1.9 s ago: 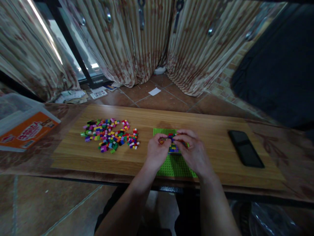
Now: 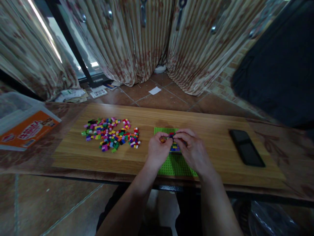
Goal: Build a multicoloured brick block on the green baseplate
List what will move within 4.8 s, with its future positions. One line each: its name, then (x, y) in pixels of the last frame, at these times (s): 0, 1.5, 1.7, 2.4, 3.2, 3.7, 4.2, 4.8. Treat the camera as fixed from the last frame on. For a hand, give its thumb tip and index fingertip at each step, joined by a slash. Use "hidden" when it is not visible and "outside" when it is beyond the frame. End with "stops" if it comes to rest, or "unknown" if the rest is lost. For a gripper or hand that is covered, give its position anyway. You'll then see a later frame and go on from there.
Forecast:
small lime green brick: hidden hidden (158, 146) (161, 143) (165, 139) (194, 132) hidden hidden
small pink and yellow bricks: (163, 140) hidden hidden (159, 134) (156, 133) (159, 137) (162, 141) hidden
left hand: (171, 140)/(171, 137) (168, 134)/(168, 138) (169, 135)/(168, 139) (149, 122)/(163, 123) (147, 123)/(160, 124) (168, 134)/(168, 135) (176, 141)/(170, 130) (178, 142)/(177, 134)
right hand: (175, 138)/(171, 140) (175, 138)/(176, 130) (174, 137)/(175, 131) (191, 130)/(189, 129) (166, 143)/(166, 141) (197, 132)/(195, 127) (197, 130)/(194, 130) (191, 135)/(192, 129)

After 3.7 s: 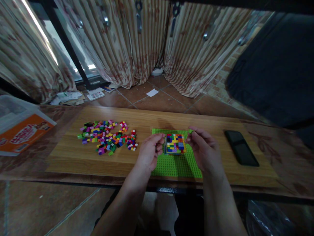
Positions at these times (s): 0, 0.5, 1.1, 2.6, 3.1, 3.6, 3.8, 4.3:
left hand: (165, 136)/(165, 137) (173, 143)/(167, 132) (175, 143)/(174, 136) (174, 142)/(169, 135) (175, 142)/(170, 135) (151, 125)/(164, 127) (150, 124)/(167, 125) (146, 123)/(165, 123)
right hand: (193, 133)/(191, 129) (193, 131)/(190, 131) (187, 137)/(189, 131) (178, 141)/(177, 135) (177, 140)/(177, 136) (189, 134)/(187, 132) (176, 138)/(173, 133) (159, 145)/(160, 141)

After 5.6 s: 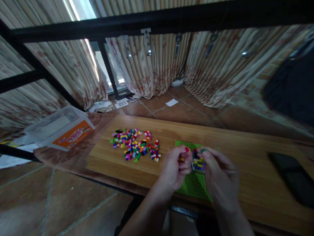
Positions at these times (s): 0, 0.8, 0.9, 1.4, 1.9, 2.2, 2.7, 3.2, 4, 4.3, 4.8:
small dark green brick: (203, 151) (230, 150) (229, 149) (217, 155) (205, 162) (207, 163) hidden hidden hidden hidden hidden
small red brick: hidden hidden hidden hidden hidden hidden hidden hidden (187, 150) (189, 150) (193, 152)
small pink and yellow bricks: (182, 159) hidden hidden hidden hidden hidden hidden hidden (186, 154) stops
left hand: (188, 148)/(186, 157) (195, 152)/(194, 155) (196, 152)/(196, 155) (197, 152)/(195, 156) (204, 162)/(199, 163) (204, 162)/(199, 164) (203, 160)/(199, 164) (204, 159)/(199, 162) (173, 138)/(190, 139) (172, 138)/(192, 138) (174, 140)/(192, 142)
right hand: (204, 154)/(205, 150) (235, 150)/(232, 146) (232, 150)/(230, 146) (217, 157)/(216, 155) (207, 164)/(204, 161) (210, 163)/(208, 157) (207, 158)/(208, 151) (208, 157)/(206, 151) (216, 152)/(213, 151) (194, 156)/(189, 149) (189, 157)/(186, 154)

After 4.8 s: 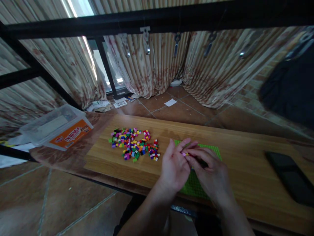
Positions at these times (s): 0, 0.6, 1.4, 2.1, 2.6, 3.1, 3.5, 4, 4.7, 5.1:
small red brick: (192, 151) (196, 154) (189, 154) (168, 153) hidden hidden hidden hidden hidden hidden
left hand: (173, 140)/(191, 141) (195, 150)/(194, 157) (187, 155)/(184, 158) (138, 137)/(141, 139) (148, 152)/(152, 149) (148, 151)/(153, 146) (144, 151)/(149, 145) (119, 138)/(122, 136) (123, 137)/(122, 137) (138, 146)/(142, 148)
right hand: (188, 156)/(185, 153) (194, 156)/(192, 150) (186, 156)/(187, 148) (166, 158)/(165, 153) (155, 162)/(151, 160) (152, 163)/(152, 159) (149, 166)/(146, 165) (140, 174)/(137, 173) (140, 174)/(136, 174) (154, 158)/(150, 152)

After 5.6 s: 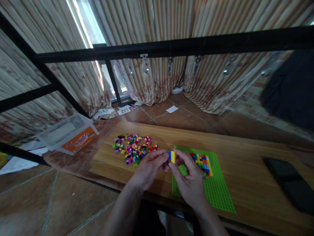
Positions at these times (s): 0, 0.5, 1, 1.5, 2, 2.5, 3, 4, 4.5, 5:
long yellow brick: (173, 157) (197, 163) (205, 157) (210, 156) (206, 162) (200, 165) (199, 162) (209, 171) (205, 172) (203, 170)
long blue brick: (170, 156) (174, 156) (179, 156) (176, 152) hidden hidden hidden (183, 157) hidden hidden
left hand: (171, 154)/(173, 161) (199, 156)/(196, 165) (184, 150)/(184, 158) (177, 148)/(181, 152) (188, 154)/(187, 160) (199, 163)/(200, 168) (202, 162)/(201, 167) (198, 162)/(198, 164) (203, 177)/(202, 177) (199, 172)/(200, 175)
right hand: (172, 164)/(173, 152) (191, 168)/(194, 156) (203, 163)/(205, 152) (215, 159)/(217, 157) (211, 161)/(211, 159) (204, 163)/(203, 161) (199, 169)/(200, 158) (208, 178)/(211, 170) (202, 175)/(208, 171) (204, 174)/(209, 170)

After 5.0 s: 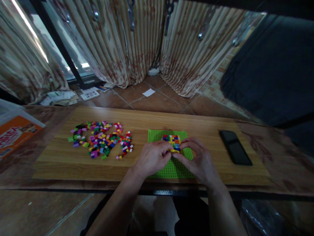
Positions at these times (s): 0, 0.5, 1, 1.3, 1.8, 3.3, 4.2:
left hand: (171, 153)/(172, 156) (173, 153)/(170, 155) (174, 154)/(172, 156) (175, 154)/(173, 153) (174, 153)/(172, 157) (166, 145)/(168, 149) (169, 151)/(172, 150)
right hand: (175, 155)/(180, 150) (181, 148)/(183, 148) (179, 149)/(182, 149) (178, 149)/(182, 149) (177, 148)/(182, 149) (176, 149)/(174, 147) (177, 148)/(174, 147)

